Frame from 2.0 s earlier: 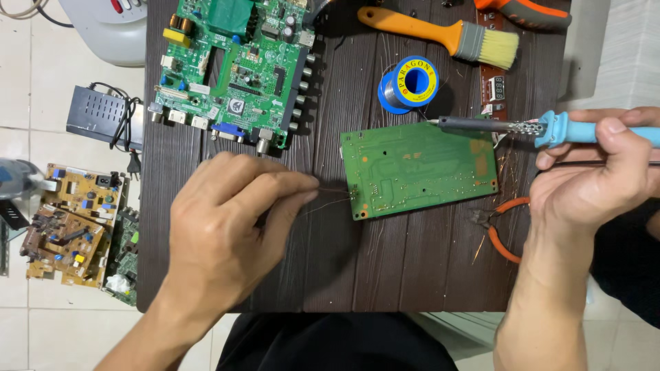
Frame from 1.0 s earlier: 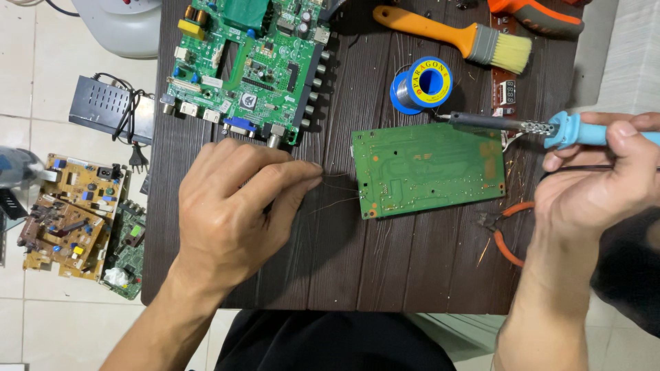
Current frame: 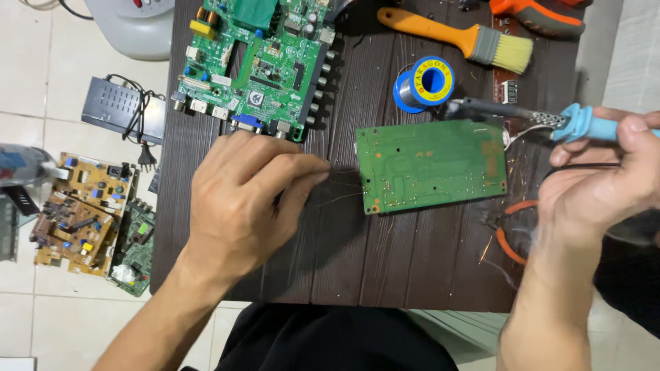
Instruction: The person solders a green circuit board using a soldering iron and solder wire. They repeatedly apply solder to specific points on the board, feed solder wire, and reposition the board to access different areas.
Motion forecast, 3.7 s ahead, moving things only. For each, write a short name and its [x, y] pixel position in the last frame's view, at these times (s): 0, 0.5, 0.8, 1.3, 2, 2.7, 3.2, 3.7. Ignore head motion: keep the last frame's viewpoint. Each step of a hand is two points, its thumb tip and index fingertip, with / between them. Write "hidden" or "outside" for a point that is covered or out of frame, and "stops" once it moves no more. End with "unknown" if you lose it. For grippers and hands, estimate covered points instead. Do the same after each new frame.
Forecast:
light blue soldering iron: [573, 124] [651, 116] outside outside outside outside outside outside
blue solder spool with yellow label: [425, 85] [425, 85] [425, 85] [425, 85] [425, 85] [425, 85] [498, 81] [516, 144]
left hand: [323, 162]/[317, 166] [439, 97]/[435, 95] [471, 68]/[475, 65] [407, 46]/[406, 48] [368, 79]/[374, 74] [404, 106]/[449, 38] [515, 119]/[528, 48] [526, 176]/[550, 130]
right hand: [631, 128]/[630, 125] outside outside outside outside outside [574, 138]/outside [545, 145]/outside

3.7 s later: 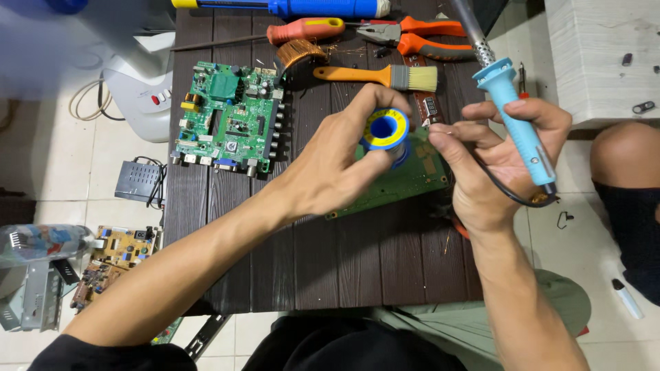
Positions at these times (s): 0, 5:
light blue soldering iron: [496, 78] [480, 200]
blue solder spool with yellow label: [386, 133] [305, 253]
left hand: [389, 151]/[403, 119] [323, 240]/[324, 251]
right hand: [434, 134]/[516, 110] [489, 167]/[497, 186]

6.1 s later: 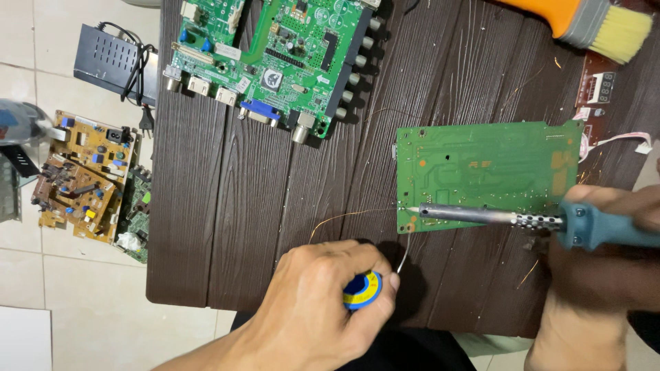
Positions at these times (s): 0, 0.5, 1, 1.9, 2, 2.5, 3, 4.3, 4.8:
light blue soldering iron: [576, 226] [600, 217] [608, 207] [630, 205] [630, 206] [625, 210] [601, 221] [564, 232] [562, 231]
blue solder spool with yellow label: [363, 290] [239, 233] hidden hidden hidden [244, 221] stops
short thin copper wire: [382, 112] hidden hidden hidden hidden [382, 244] [382, 234] [373, 232] [373, 232]
left hand: [388, 290]/[388, 291] [270, 191]/[245, 206] [366, 148]/[333, 134] [357, 99]/[348, 146] [375, 170]/[367, 185] [363, 276]/[374, 260] [361, 264]/[364, 253] [351, 250]/[347, 255] [350, 249]/[347, 255]
right hand: [618, 200]/[608, 215] [631, 192]/[636, 247] outside outside outside outside/[650, 247] outside [577, 235]/[633, 235] [588, 231]/[631, 233]

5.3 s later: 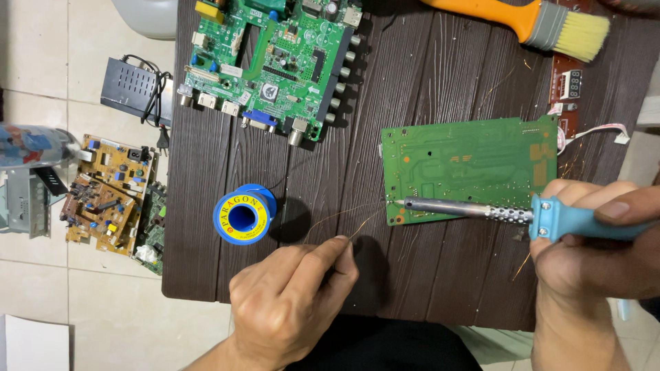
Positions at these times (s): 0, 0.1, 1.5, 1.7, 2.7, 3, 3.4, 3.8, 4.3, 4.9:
right hand: [571, 220]/[612, 217] [578, 223]/[613, 217] [575, 219]/[612, 216] [566, 220]/[610, 217] [594, 216]/[614, 217] [607, 212]/[612, 214] [585, 216]/[612, 215] [633, 218]/[615, 214] [658, 222]/[613, 212] [640, 218]/[615, 212]

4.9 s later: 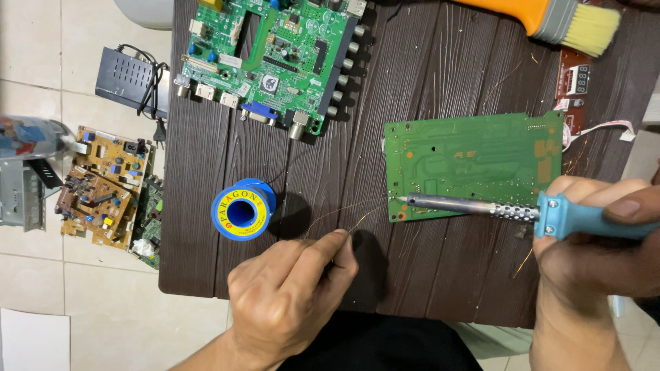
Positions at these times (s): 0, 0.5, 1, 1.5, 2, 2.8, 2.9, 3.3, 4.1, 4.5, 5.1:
right hand: [646, 217]/[620, 210] outside/[619, 211] [648, 212]/[621, 211] [644, 213]/[626, 211] [640, 212]/[624, 211] [650, 214]/[624, 209] [653, 215]/[625, 209] outside/[624, 209] [651, 213]/[622, 209] outside/[621, 209] [659, 215]/[621, 208]

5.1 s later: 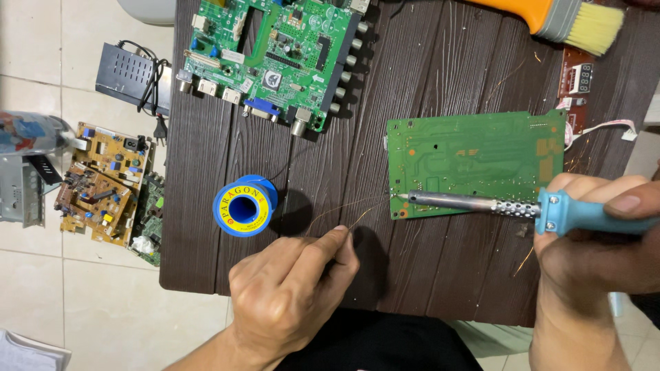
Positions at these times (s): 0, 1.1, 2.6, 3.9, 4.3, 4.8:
light blue soldering iron: [555, 211] [554, 211] [555, 210] [625, 157] [599, 164] [617, 165]
short thin copper wire: [363, 213] [363, 213] [367, 217] [494, 255] [494, 246] [400, 195]
left hand: [343, 230]/[337, 237] [343, 229]/[337, 236] [347, 231]/[344, 240] [481, 278]/[480, 273] [496, 260]/[482, 244] [385, 177]/[349, 194]
right hand: [659, 213]/[621, 207] outside/[621, 207] [655, 214]/[625, 208] [508, 233]/[659, 234] [496, 236]/[635, 232] outside

